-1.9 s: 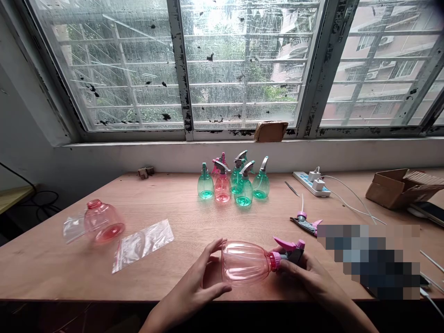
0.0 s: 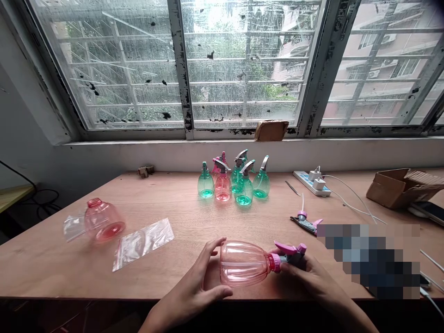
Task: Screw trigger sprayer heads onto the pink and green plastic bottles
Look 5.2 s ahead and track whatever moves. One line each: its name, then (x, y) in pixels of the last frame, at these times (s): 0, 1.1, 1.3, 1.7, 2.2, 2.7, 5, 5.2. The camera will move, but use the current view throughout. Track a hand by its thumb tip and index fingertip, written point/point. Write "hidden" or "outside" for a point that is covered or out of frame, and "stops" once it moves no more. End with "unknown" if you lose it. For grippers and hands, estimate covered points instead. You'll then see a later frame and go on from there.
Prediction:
pink spray bottle with trigger head: (247, 264) (248, 265) (245, 261) (243, 266) (237, 274) (228, 235) (230, 196) (230, 196)
pink plastic bottle: (105, 221) (105, 221) (105, 221) (105, 221) (105, 221) (105, 221) (130, 208) (148, 208)
grey and pink trigger sprayer head: (306, 224) (306, 224) (306, 224) (306, 224) (306, 224) (306, 224) (287, 233) (282, 235)
left hand: (228, 291)/(224, 240) (235, 298)/(229, 249) (232, 292)/(226, 246) (233, 296)/(227, 257) (240, 303)/(238, 260) (233, 284)/(232, 257) (142, 201)/(119, 197) (158, 210)/(137, 195)
right hand: (281, 263)/(271, 249) (280, 257)/(269, 241) (280, 257)/(270, 253) (278, 273)/(267, 250) (254, 300)/(251, 251) (240, 254)/(237, 223) (277, 238)/(272, 228) (276, 240)/(270, 225)

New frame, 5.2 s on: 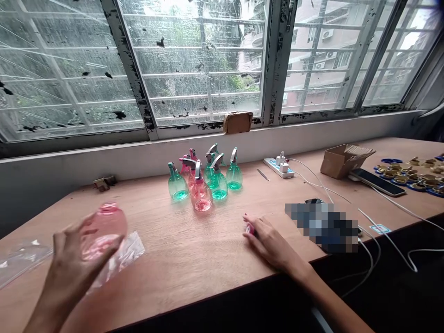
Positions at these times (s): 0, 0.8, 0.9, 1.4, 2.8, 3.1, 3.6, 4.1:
pink plastic bottle: (103, 232) (174, 253) (179, 251) (176, 255) (207, 259) stops
grey and pink trigger sprayer head: (251, 228) (258, 232) (258, 232) (260, 230) (243, 232) (244, 232) stops
left hand: (117, 231)/(87, 219) (179, 264)/(167, 235) (183, 269)/(171, 237) (177, 270)/(167, 237) (202, 280)/(195, 241) (202, 279)/(195, 240) (204, 282)/(196, 241) (205, 282)/(194, 240)
right hand: (249, 232)/(243, 219) (249, 237)/(249, 220) (249, 237)/(250, 221) (251, 235)/(254, 231) (239, 246)/(242, 213) (243, 237)/(237, 225) (243, 240)/(238, 231) (243, 246)/(238, 235)

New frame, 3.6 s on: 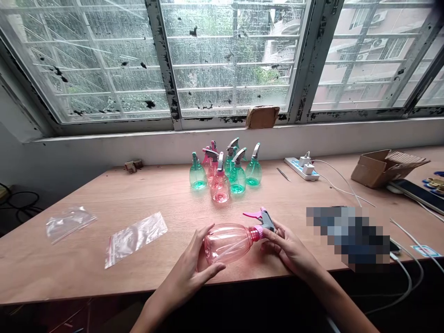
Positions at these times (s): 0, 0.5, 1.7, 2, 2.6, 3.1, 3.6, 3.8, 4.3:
left hand: (221, 263)/(216, 225) (221, 263)/(213, 224) (215, 252)/(211, 225) (219, 261)/(211, 225) (217, 256)/(213, 227) (216, 255)/(212, 226) (223, 275)/(216, 226) (221, 269)/(216, 227) (222, 276)/(214, 224)

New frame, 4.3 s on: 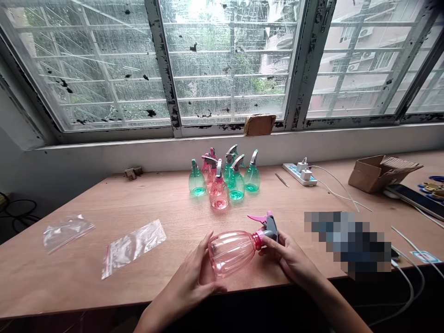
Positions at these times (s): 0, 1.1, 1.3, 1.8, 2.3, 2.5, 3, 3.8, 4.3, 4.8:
left hand: (221, 285)/(213, 231) (221, 280)/(212, 231) (221, 281)/(212, 232) (221, 283)/(213, 231) (221, 279)/(213, 232) (222, 285)/(213, 232) (222, 280)/(213, 232) (221, 282)/(213, 232) (220, 279)/(213, 232) (220, 274)/(213, 233)

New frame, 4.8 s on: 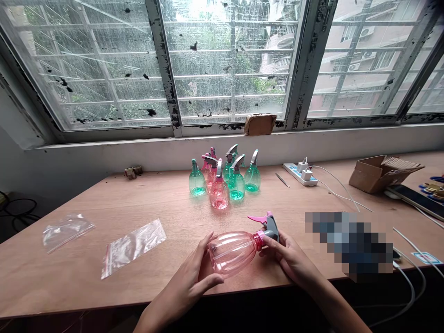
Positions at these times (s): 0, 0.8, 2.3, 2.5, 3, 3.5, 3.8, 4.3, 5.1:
left hand: (220, 274)/(213, 233) (222, 282)/(213, 232) (222, 284)/(214, 232) (222, 282)/(214, 232) (221, 284)/(213, 232) (221, 278)/(213, 233) (221, 285)/(214, 233) (219, 272)/(213, 233) (219, 273)/(213, 233)

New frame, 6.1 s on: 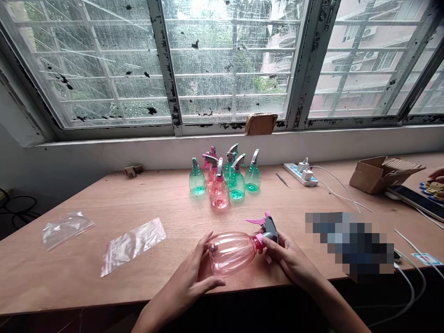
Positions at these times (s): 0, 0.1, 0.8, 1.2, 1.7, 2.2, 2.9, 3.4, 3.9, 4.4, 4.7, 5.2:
left hand: (222, 278)/(214, 232) (223, 283)/(214, 231) (222, 278)/(214, 232) (219, 274)/(213, 233) (222, 282)/(214, 233) (221, 278)/(213, 232) (211, 260)/(214, 235) (219, 283)/(215, 235) (220, 286)/(215, 235) (222, 282)/(216, 234) (220, 276)/(214, 233) (220, 277)/(216, 234)

